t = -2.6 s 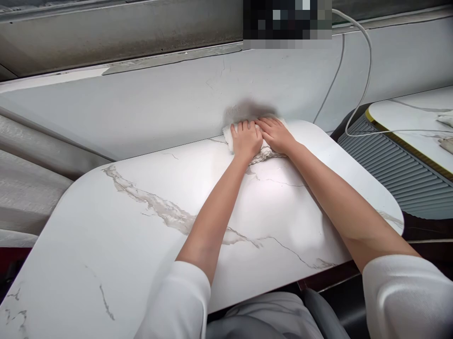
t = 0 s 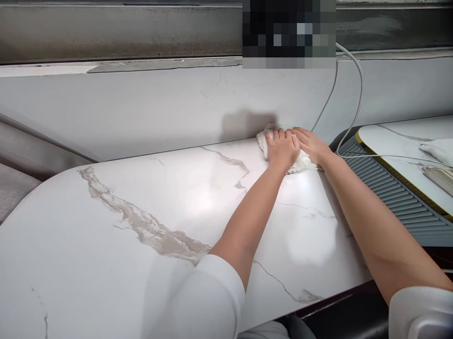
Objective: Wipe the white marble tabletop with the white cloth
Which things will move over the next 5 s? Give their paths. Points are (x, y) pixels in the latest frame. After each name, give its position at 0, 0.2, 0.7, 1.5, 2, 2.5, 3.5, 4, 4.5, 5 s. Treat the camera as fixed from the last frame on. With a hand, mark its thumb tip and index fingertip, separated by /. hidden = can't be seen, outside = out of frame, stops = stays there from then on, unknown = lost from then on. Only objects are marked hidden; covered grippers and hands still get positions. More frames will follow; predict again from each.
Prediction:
white cloth: (290, 151) (291, 150) (304, 169) (328, 244) (293, 211) (266, 162) (260, 169) (253, 264) (243, 262) (225, 173)
left hand: (293, 136)/(288, 133) (295, 137)/(288, 133) (314, 161)/(304, 151) (341, 246)/(324, 214) (294, 203)/(294, 188) (267, 150)/(267, 143) (259, 161)/(259, 148) (256, 253)/(253, 218) (244, 246)/(242, 214) (220, 163)/(222, 152)
right hand: (293, 142)/(286, 132) (295, 140)/(287, 132) (312, 163)/(304, 150) (336, 246)/(323, 213) (300, 209)/(292, 186) (271, 154)/(266, 143) (263, 165)/(261, 151) (256, 263)/(253, 229) (246, 254)/(238, 222) (226, 167)/(223, 153)

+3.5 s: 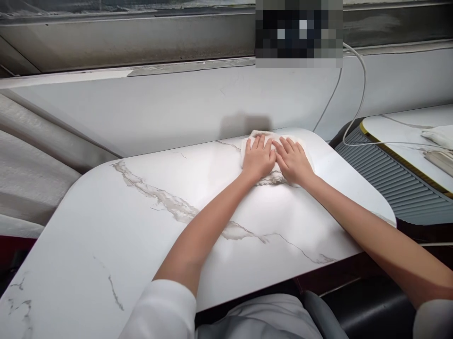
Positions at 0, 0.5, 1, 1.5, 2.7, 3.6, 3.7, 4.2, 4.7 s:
white cloth: (273, 158) (276, 233) (267, 232) (241, 163) (233, 195) (213, 245) (210, 223) (191, 167) (187, 159)
left hand: (272, 150)/(270, 140) (278, 225)/(272, 197) (266, 220)/(261, 195) (237, 153)/(237, 144) (226, 183)/(225, 169) (204, 230)/(203, 206) (199, 213)/(199, 194) (183, 160)/(185, 150) (177, 147)/(183, 142)
right hand: (276, 154)/(272, 143) (278, 233)/(277, 201) (268, 227)/(263, 197) (242, 157)/(238, 145) (231, 188)/(228, 170) (209, 237)/(204, 209) (205, 220)/(200, 195) (189, 162)/(186, 150) (184, 150)/(182, 141)

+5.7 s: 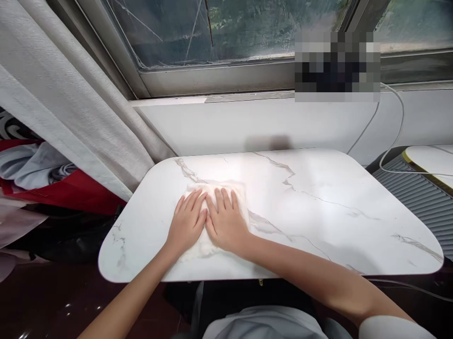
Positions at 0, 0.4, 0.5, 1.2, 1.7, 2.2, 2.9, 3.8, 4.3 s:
white cloth: (212, 218) (198, 247) (198, 245) (191, 190) (188, 166) (180, 164) (161, 208) (157, 222) (170, 177)
left hand: (203, 208)/(208, 194) (190, 236)/(196, 217) (189, 237)/(195, 217) (182, 183)/(186, 174) (183, 160)/(187, 154) (175, 160)/(179, 154) (151, 200)/(158, 188) (143, 217)/(150, 202) (165, 172)/(169, 165)
right hand: (207, 215)/(207, 195) (194, 249)/(193, 221) unknown

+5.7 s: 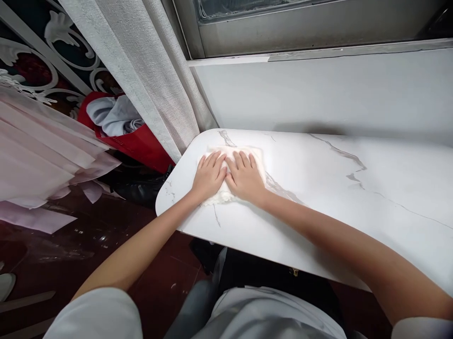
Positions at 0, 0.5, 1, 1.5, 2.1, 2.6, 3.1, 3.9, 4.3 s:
white cloth: (229, 175) (235, 222) (245, 196) (258, 146) (267, 140) (270, 172) (292, 235) (308, 194) (305, 153)
left hand: (223, 166)/(226, 156) (230, 214)/(230, 194) (238, 188)/(237, 172) (255, 138)/(256, 130) (265, 132)/(267, 126) (269, 163)/(269, 152) (291, 227)/(289, 202) (307, 182)/(303, 165) (305, 143)/(303, 133)
right hand: (227, 173)/(226, 158) (235, 224)/(231, 198) (243, 194)/(237, 175) (259, 141)/(256, 132) (270, 136)/(266, 127) (274, 169)/(270, 154) (295, 238)/(290, 207) (311, 189)/(305, 171) (309, 148)/(304, 137)

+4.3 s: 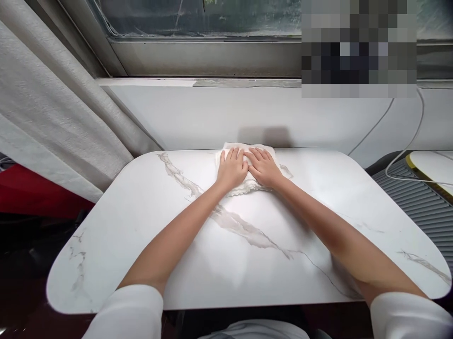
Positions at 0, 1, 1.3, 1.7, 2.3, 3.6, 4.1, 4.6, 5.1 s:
white cloth: (247, 169) (259, 179) (280, 227) (303, 260) (296, 216) (293, 171) (332, 244) (369, 280) (347, 196)
left hand: (244, 160)/(243, 151) (258, 171)/(255, 159) (279, 216)/(274, 195) (305, 250)/(299, 220) (296, 207)/(292, 189) (294, 163)/(291, 153) (337, 236)/(329, 210) (373, 273)/(358, 235) (352, 188)/(342, 173)
right hand: (249, 164)/(245, 154) (263, 175)/(258, 163) (284, 223)/(275, 199) (307, 260)/(304, 229) (300, 215)/(292, 192) (297, 168)/(292, 157) (339, 249)/(334, 217) (373, 285)/(364, 246) (358, 193)/(343, 177)

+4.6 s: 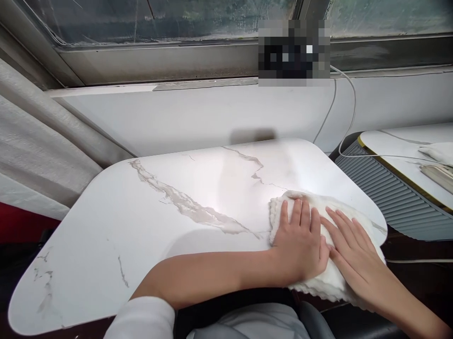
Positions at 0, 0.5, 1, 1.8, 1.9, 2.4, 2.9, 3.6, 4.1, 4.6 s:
white cloth: (324, 245) (309, 178) (301, 151) (312, 165) (317, 173) (334, 213) (328, 219) (275, 166) (261, 153) (260, 158)
left hand: (327, 238)/(316, 209) (312, 170)/(304, 158) (301, 143)/(296, 137) (313, 158)/(310, 149) (317, 165)/(313, 155) (338, 205)/(328, 185) (331, 215)/(321, 193) (277, 159)/(272, 150) (259, 142)/(258, 138) (260, 151)/(259, 144)
right hand: (329, 249)/(318, 217) (316, 173)/(305, 162) (304, 144)/(297, 138) (318, 162)/(311, 151) (322, 169)/(315, 157) (342, 214)/(331, 191) (334, 221)/(322, 198) (279, 161)/(274, 151) (263, 144)/(259, 137) (264, 154)/(260, 145)

